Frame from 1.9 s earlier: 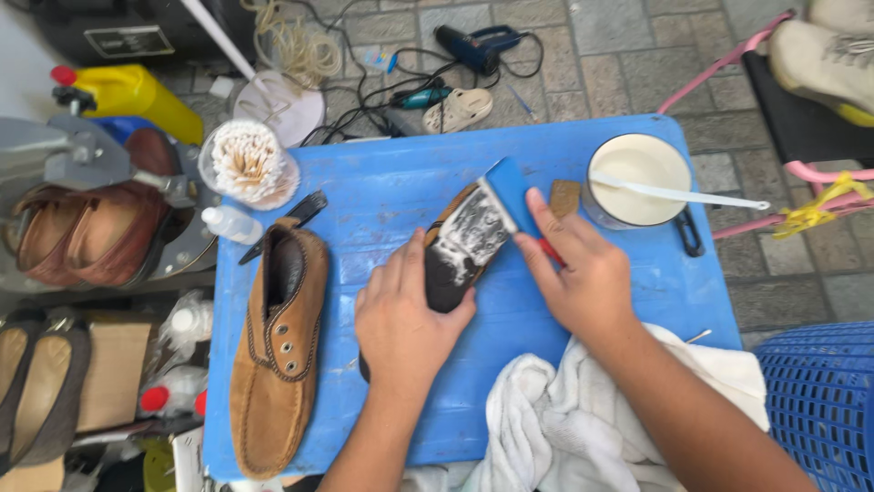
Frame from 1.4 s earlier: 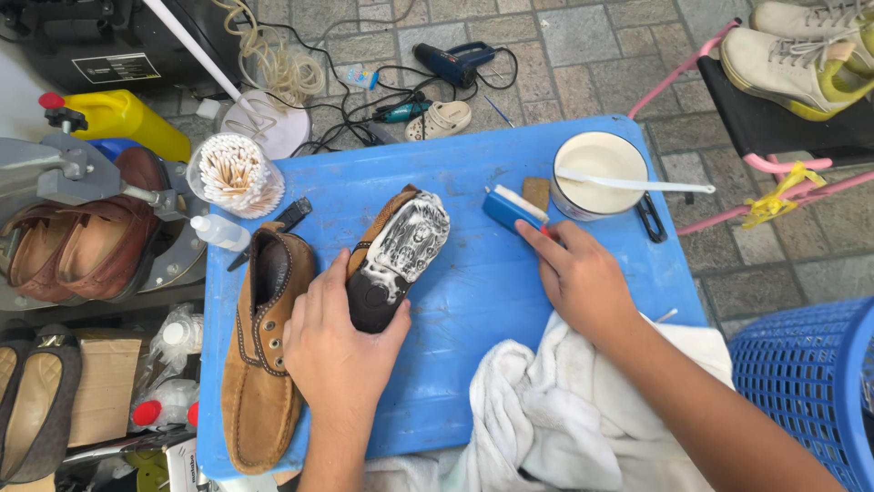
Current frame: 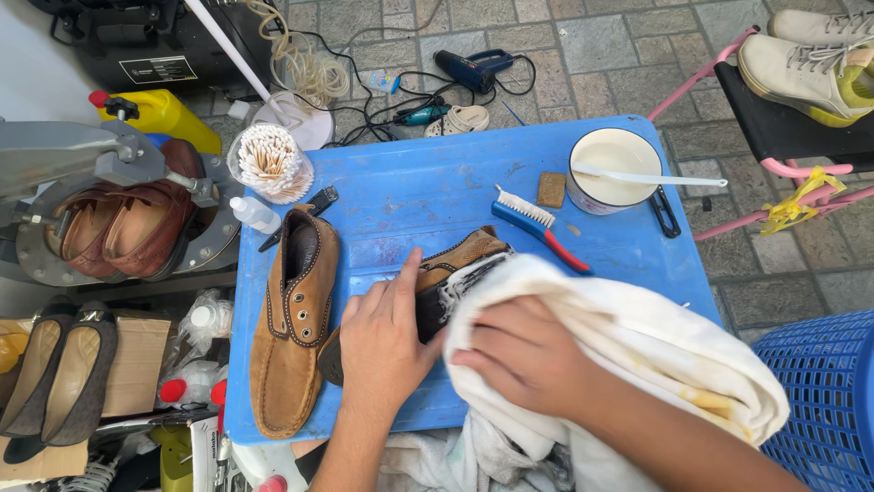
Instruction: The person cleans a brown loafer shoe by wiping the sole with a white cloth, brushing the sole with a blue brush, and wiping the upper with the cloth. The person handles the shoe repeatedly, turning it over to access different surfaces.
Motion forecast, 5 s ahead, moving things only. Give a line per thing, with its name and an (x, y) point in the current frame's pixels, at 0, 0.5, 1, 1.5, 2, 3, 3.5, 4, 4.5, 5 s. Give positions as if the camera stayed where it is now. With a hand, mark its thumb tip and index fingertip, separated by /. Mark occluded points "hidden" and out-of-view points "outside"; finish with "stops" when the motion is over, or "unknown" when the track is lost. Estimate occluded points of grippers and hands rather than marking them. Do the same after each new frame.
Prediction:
brown suede loafer: (437, 284) (415, 306) (421, 292) (412, 305) (423, 292) (427, 296) (418, 295) (419, 299) (421, 295) (429, 320)
white cloth: (601, 348) (576, 340) (591, 355) (587, 345) (581, 347) (610, 367) (585, 355) (581, 356) (599, 355) (595, 355)
left hand: (448, 330)/(408, 252) (447, 324)/(405, 244) (449, 319)/(410, 244) (425, 316)/(413, 249) (441, 323)/(415, 247) (429, 325)/(418, 253) (434, 324)/(416, 250) (434, 329)/(415, 251) (434, 331)/(399, 242) (451, 341)/(414, 273)
right hand: (463, 362)/(473, 341) (437, 309)/(430, 255) (483, 326)/(473, 293) (442, 325)/(424, 273) (486, 328)/(475, 310) (501, 294)/(514, 271) (448, 315)/(449, 280) (465, 323)/(444, 305) (511, 293)/(504, 290) (499, 286)/(505, 272)

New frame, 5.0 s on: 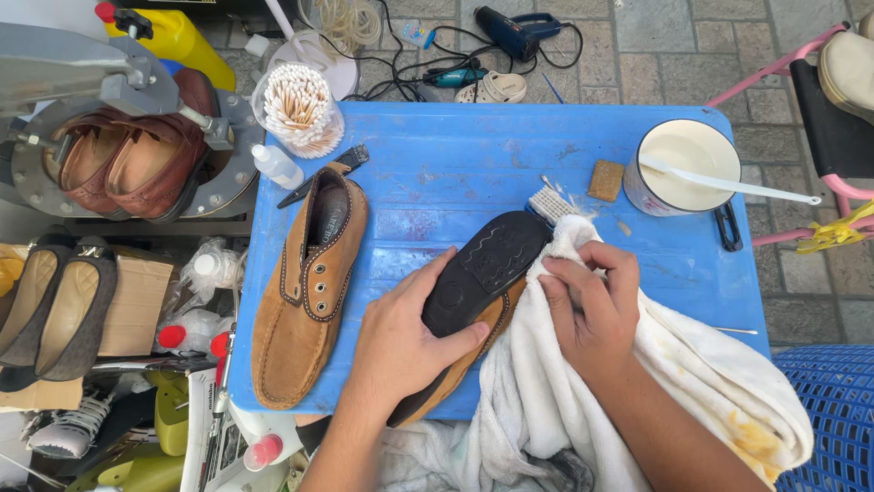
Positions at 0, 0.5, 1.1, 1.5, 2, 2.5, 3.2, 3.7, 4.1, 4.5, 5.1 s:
brown suede loafer: (462, 303) (468, 304) (469, 306) (468, 310) (468, 310) (469, 312) (477, 300) (467, 267) stops
white cloth: (642, 362) (649, 355) (651, 355) (643, 356) (643, 355) (598, 376) (594, 376) (594, 383) (651, 361) (633, 360) (629, 369)
left hand: (485, 329)/(449, 250) (490, 327)/(456, 247) (491, 325)/(462, 248) (493, 324)/(458, 247) (486, 325)/(454, 251) (456, 334)/(443, 266) (466, 342)/(464, 259) (468, 313)/(451, 261) (477, 322)/(462, 266) stops
right hand: (540, 275)/(551, 261) (536, 285)/(528, 271) (534, 279)/(535, 265) (533, 287)/(526, 277) (534, 281)/(528, 270) (605, 280)/(599, 266) (579, 269)/(589, 257) (561, 262)/(576, 252) (542, 264)/(551, 247) (519, 295)/(524, 265) (491, 311)/(495, 288)

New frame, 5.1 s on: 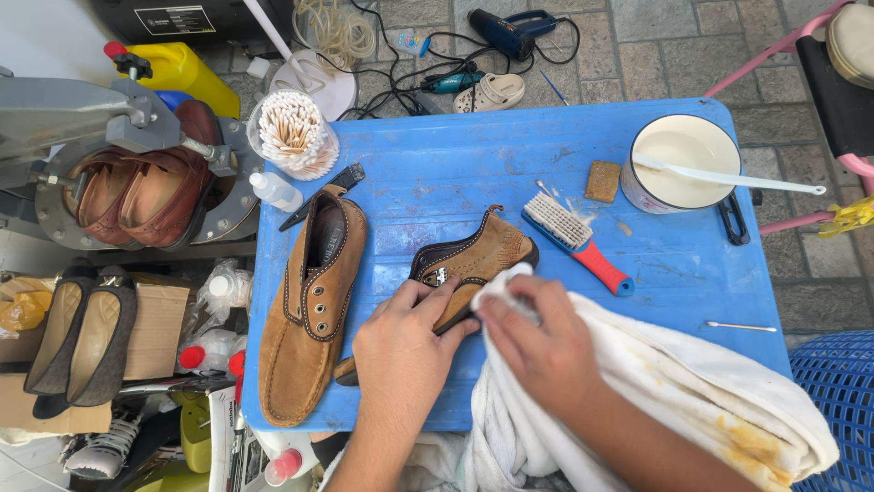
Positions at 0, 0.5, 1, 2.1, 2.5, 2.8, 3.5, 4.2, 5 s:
brown suede loafer: (455, 279) (455, 282) (447, 290) (448, 280) (452, 280) (449, 283) (482, 257) (497, 281) (495, 259)
white cloth: (628, 376) (633, 373) (626, 379) (612, 387) (615, 388) (630, 392) (618, 420) (650, 415) (702, 389)
left hand: (475, 328)/(454, 281) (476, 332)/(456, 285) (447, 341)/(427, 299) (457, 339)/(440, 299) (454, 337)/(436, 299) (444, 331)/(419, 294) (472, 316)/(463, 257) (592, 331)/(572, 312) (504, 318)/(496, 281)
right hand: (486, 322)/(487, 299) (506, 296)/(511, 278) (484, 305)/(488, 287) (467, 323)/(466, 304) (463, 328)/(462, 312) (517, 306)/(515, 279) (584, 361)/(558, 311) (648, 341)/(629, 326) (722, 222)/(717, 188)

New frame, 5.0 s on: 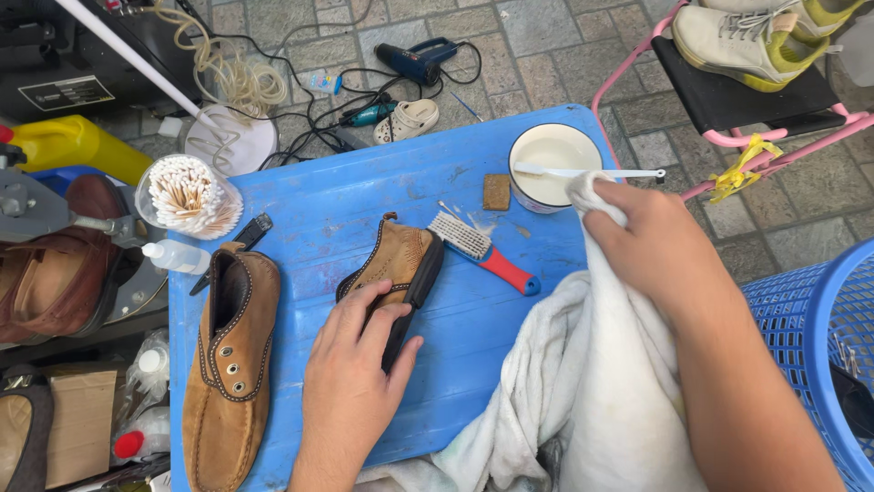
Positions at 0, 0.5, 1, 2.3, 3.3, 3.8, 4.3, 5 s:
brown suede loafer: (393, 287) (377, 297) (366, 305) (359, 306) (364, 303) stops
white cloth: (608, 376) (590, 355) (578, 356) (527, 375) (531, 368) (498, 382) (504, 388) (530, 366)
left hand: (415, 342)/(401, 308) (400, 364)/(370, 305) (366, 346)/(343, 301) (381, 362)/(349, 293) stops
right hand: (598, 220)/(593, 190) (567, 188)/(576, 175) (570, 203)/(583, 167) (399, 327)/(396, 308) (411, 329)/(401, 307) (435, 266)/(433, 248) (430, 273)/(431, 255) (405, 307)/(402, 289)

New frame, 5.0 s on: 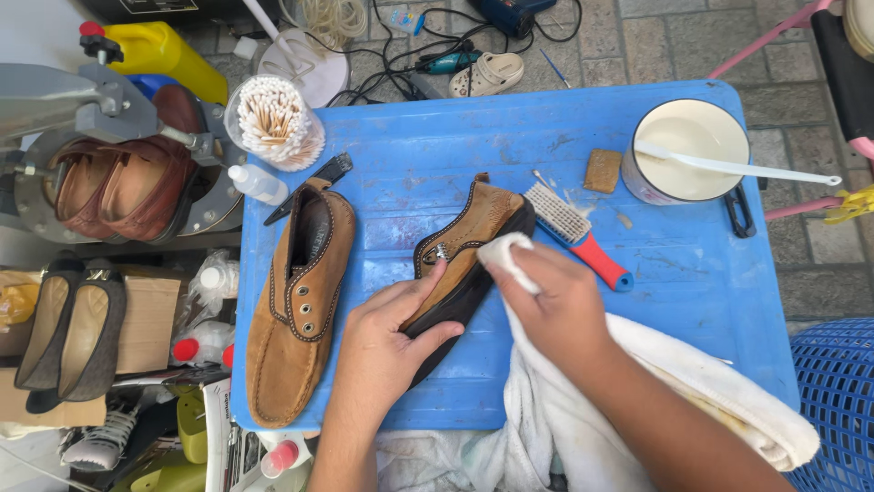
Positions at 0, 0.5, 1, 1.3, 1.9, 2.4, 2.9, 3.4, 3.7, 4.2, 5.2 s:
white cloth: (628, 369) (622, 379) (616, 384) (613, 381) (562, 395) (584, 402) (567, 400) (599, 380) (568, 390) (587, 406) (582, 404)
left hand: (463, 334)/(442, 259) (459, 329)/(438, 253) (456, 347)/(439, 245) (437, 311)/(429, 252) (415, 281)/(413, 234) (466, 341)/(441, 259) (471, 345)/(448, 254) (471, 343)/(450, 256) (476, 344)/(451, 256) (470, 330)/(446, 253) (428, 292)/(423, 249)
right hand: (491, 281)/(491, 261) (478, 306)/(476, 287) (475, 310)/(469, 291) (477, 301)/(474, 285) (547, 284)/(584, 250) (521, 296)/(533, 270) (510, 262)/(510, 243) (485, 293)/(481, 271) (514, 232)/(530, 206) (472, 299)/(484, 268) (489, 308)/(492, 274)

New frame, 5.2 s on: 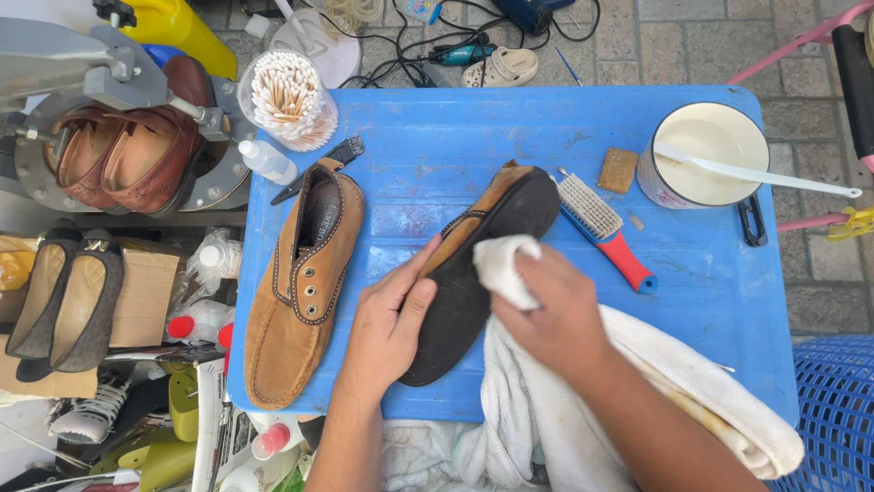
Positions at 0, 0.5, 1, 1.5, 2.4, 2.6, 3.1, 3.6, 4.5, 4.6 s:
brown suede loafer: (471, 267) (459, 260) (459, 269) (474, 275) (502, 248) (512, 247) (505, 244) (529, 251) (475, 293) (471, 299)
white cloth: (587, 396) (571, 404) (593, 417) (577, 400) stops
left hand: (436, 280)/(433, 237) (401, 269)/(405, 238) (384, 301)/(385, 263) (421, 304)/(413, 259) (530, 260)/(488, 204) (503, 235)/(497, 186) (533, 262)/(493, 190) (577, 288)/(564, 154) (502, 150)/(526, 148) (533, 235)/(569, 176)
right hand: (495, 299)/(501, 265) (545, 322)/(532, 347) (505, 378)/(489, 283) (510, 284)/(553, 179) (504, 301)/(555, 186) (503, 296)/(557, 182) (500, 303)/(557, 184) (487, 314)/(561, 192) (501, 314)/(503, 259) (502, 313)/(505, 256)

